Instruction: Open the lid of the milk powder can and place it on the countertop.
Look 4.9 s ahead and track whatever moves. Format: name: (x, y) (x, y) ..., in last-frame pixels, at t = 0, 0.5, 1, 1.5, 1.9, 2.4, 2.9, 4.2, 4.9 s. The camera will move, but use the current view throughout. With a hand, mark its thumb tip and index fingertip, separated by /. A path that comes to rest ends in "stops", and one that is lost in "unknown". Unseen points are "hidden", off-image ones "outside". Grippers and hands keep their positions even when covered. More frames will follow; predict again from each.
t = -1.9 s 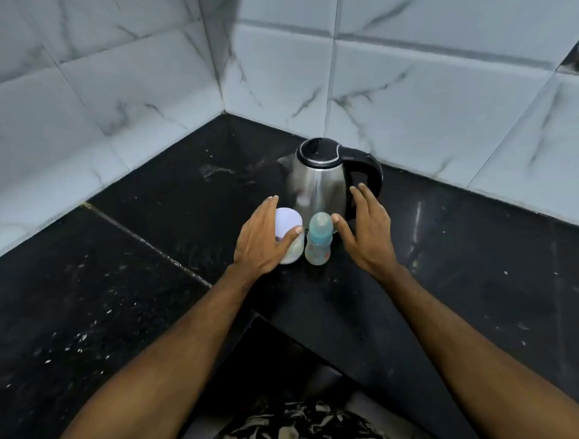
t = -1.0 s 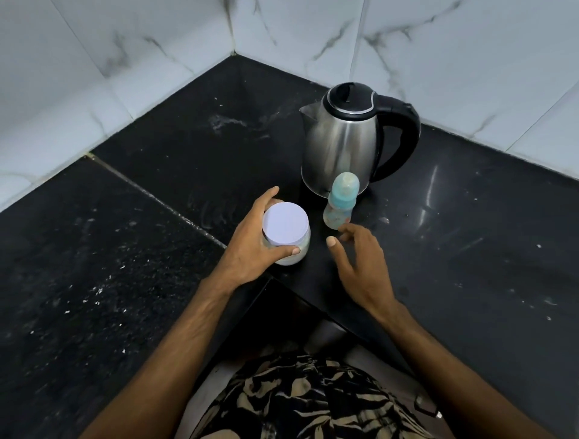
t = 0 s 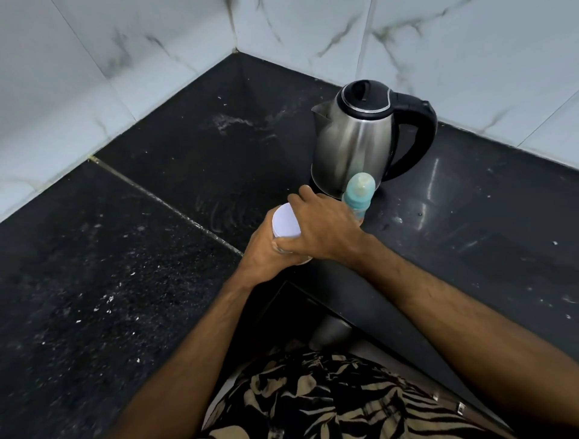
left hand: (315, 255)/(293, 203) (314, 261)/(298, 214) (313, 261)/(296, 208) (314, 260)/(292, 208) stops
right hand: (274, 239)/(291, 205) (297, 249)/(275, 210) (293, 253)/(276, 202) (282, 249)/(282, 190) (279, 244)/(280, 193) (281, 246)/(286, 193) (280, 243)/(289, 192) (281, 244)/(283, 188) (281, 240)/(271, 196)

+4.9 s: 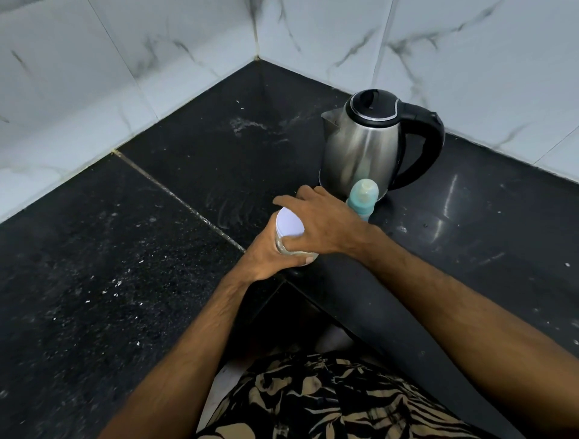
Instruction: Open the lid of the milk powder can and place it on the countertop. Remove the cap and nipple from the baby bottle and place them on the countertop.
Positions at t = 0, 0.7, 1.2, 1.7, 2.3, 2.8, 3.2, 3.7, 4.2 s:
clear jar of milk powder: (294, 250) (299, 238) stops
round lavender lid: (293, 223) (343, 275) (340, 289) (346, 291) stops
small clear baby bottle: (359, 221) (359, 221) (359, 221) (359, 221) (363, 226) (392, 243) stops
clear dome bottle cap: (365, 192) (365, 192) (365, 192) (365, 192) (364, 193) (403, 215) (409, 221) (444, 185) (522, 233)
bottle nipple with teal ring: (361, 205) (361, 205) (361, 205) (361, 205) (361, 205) (393, 227) (392, 233) (394, 229) (390, 228)
left hand: (313, 261)/(294, 210) (311, 261)/(298, 212) (312, 263)/(296, 215) (326, 231)/(296, 180) (357, 217)/(349, 168) (410, 249)/(397, 210) (408, 251)/(396, 218) (412, 251)/(399, 225) (409, 252)/(394, 226)
right hand: (282, 239)/(276, 196) (338, 300)/(355, 275) (336, 317)/(346, 279) (367, 253)/(382, 228) (351, 209)/(360, 179) (389, 231)/(397, 197) (390, 236)/(404, 203) (422, 195)/(444, 171) (501, 234)/(529, 222)

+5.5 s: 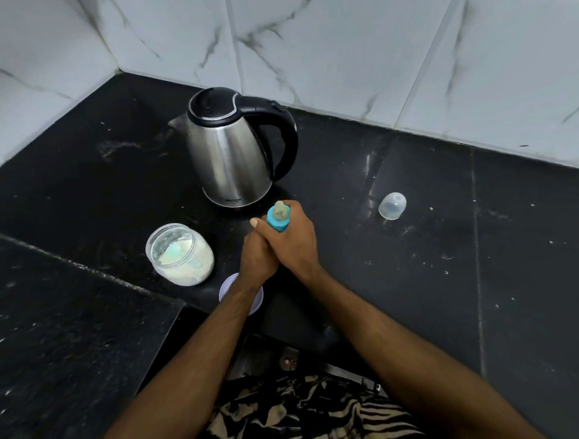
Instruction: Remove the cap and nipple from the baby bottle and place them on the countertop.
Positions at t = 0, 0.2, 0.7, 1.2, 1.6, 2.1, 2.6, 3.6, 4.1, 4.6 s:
left hand: (286, 236)/(279, 223) (285, 239)/(280, 221) (294, 245)/(290, 217) stops
right hand: (252, 221)/(274, 206) (253, 221)/(267, 206) (259, 237)/(273, 206) (272, 238)/(274, 199) (266, 232)/(279, 193) (270, 234)/(283, 193) (266, 237)/(283, 194) (262, 230)/(283, 194) (268, 232)/(282, 194) (276, 228)/(281, 190)

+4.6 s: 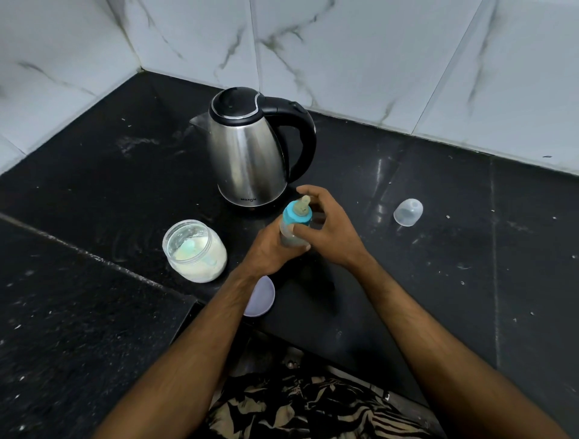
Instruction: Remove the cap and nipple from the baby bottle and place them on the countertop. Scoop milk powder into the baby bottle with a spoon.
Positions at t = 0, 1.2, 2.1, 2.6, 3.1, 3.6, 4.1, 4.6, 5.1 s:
clear jar of milk powder: (195, 252) (195, 252) (195, 252) (195, 252) (195, 252) (195, 252) (198, 257) (195, 259) (186, 260)
bottle nipple with teal ring: (298, 212) (392, 236) (400, 235) stops
left hand: (309, 248)/(302, 216) (307, 248)/(298, 222) (309, 248)/(298, 224) (296, 247)/(277, 211) (233, 287)/(229, 266) (203, 280)/(168, 238) (217, 280)/(191, 228) (217, 278)/(185, 228) (210, 277)/(184, 229)
right hand: (292, 229)/(299, 191) (386, 250)/(394, 216) (386, 249)/(403, 213) (338, 243)/(348, 224) (249, 255)/(252, 248) (202, 234)/(199, 229) (200, 257)/(210, 261) (197, 253)/(199, 253) (187, 242)/(187, 241)

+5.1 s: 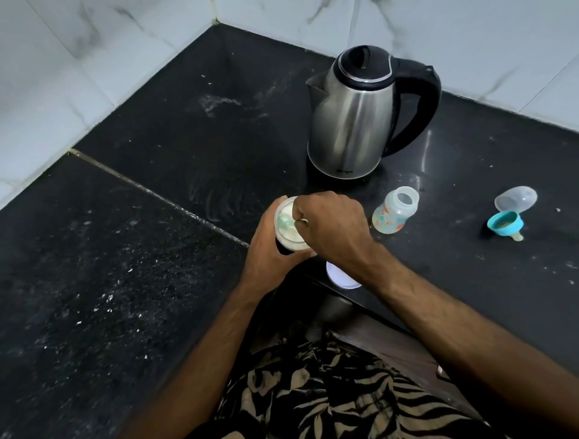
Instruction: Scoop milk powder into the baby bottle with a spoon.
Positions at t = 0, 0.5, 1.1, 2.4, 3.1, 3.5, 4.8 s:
clear jar of milk powder: (290, 227) (290, 227) (299, 222) (299, 218) (297, 218) (298, 218) (288, 218)
pale green measuring spoon: (286, 221) (287, 229) (298, 210) (301, 208) (296, 219) (301, 212) (390, 167)
left hand: (312, 246)/(297, 197) (315, 246)/(292, 196) (317, 245)/(287, 196) (318, 243)/(289, 195) (316, 244)/(286, 194) (318, 243)/(287, 194) (383, 211)/(349, 156)
right hand: (302, 210)/(297, 209) (297, 226)/(294, 231) (315, 204)/(319, 203) (322, 201)/(326, 201) (315, 215)/(318, 213) (319, 208)/(325, 206) (425, 168)/(429, 166)

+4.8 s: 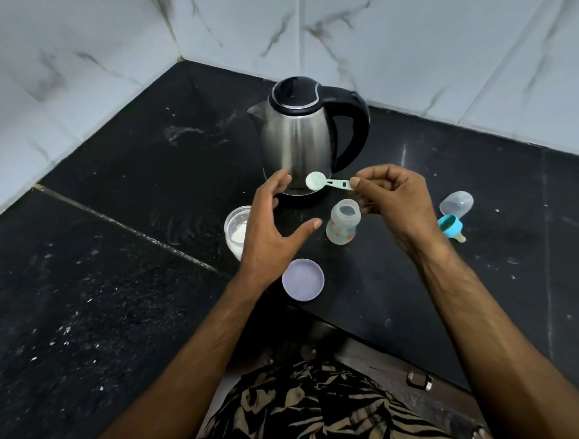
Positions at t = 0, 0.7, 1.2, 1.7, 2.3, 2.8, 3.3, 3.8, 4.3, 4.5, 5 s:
pale green measuring spoon: (329, 182) (368, 199) (367, 202) (354, 207) (352, 205) (356, 212) (352, 210) (359, 205) (370, 195) (353, 195) (265, 211)
left hand: (318, 224)/(283, 175) (361, 228)/(347, 202) (360, 229)/(344, 202) (361, 229)/(343, 201) (361, 229)/(343, 201) (361, 230)/(346, 201) (361, 229)/(344, 201) (361, 230)/(345, 202) (354, 235)/(330, 203) (335, 246)/(320, 218) (304, 267)/(296, 247)
right hand: (352, 181)/(356, 179) (390, 197)/(394, 197) (385, 199)/(385, 197) (372, 209)/(364, 204) (370, 213)/(363, 205) (365, 216)/(361, 207) (364, 217)/(361, 210) (368, 207)/(367, 200) (388, 193)/(388, 188) (371, 190)/(372, 184) (277, 198)/(279, 185)

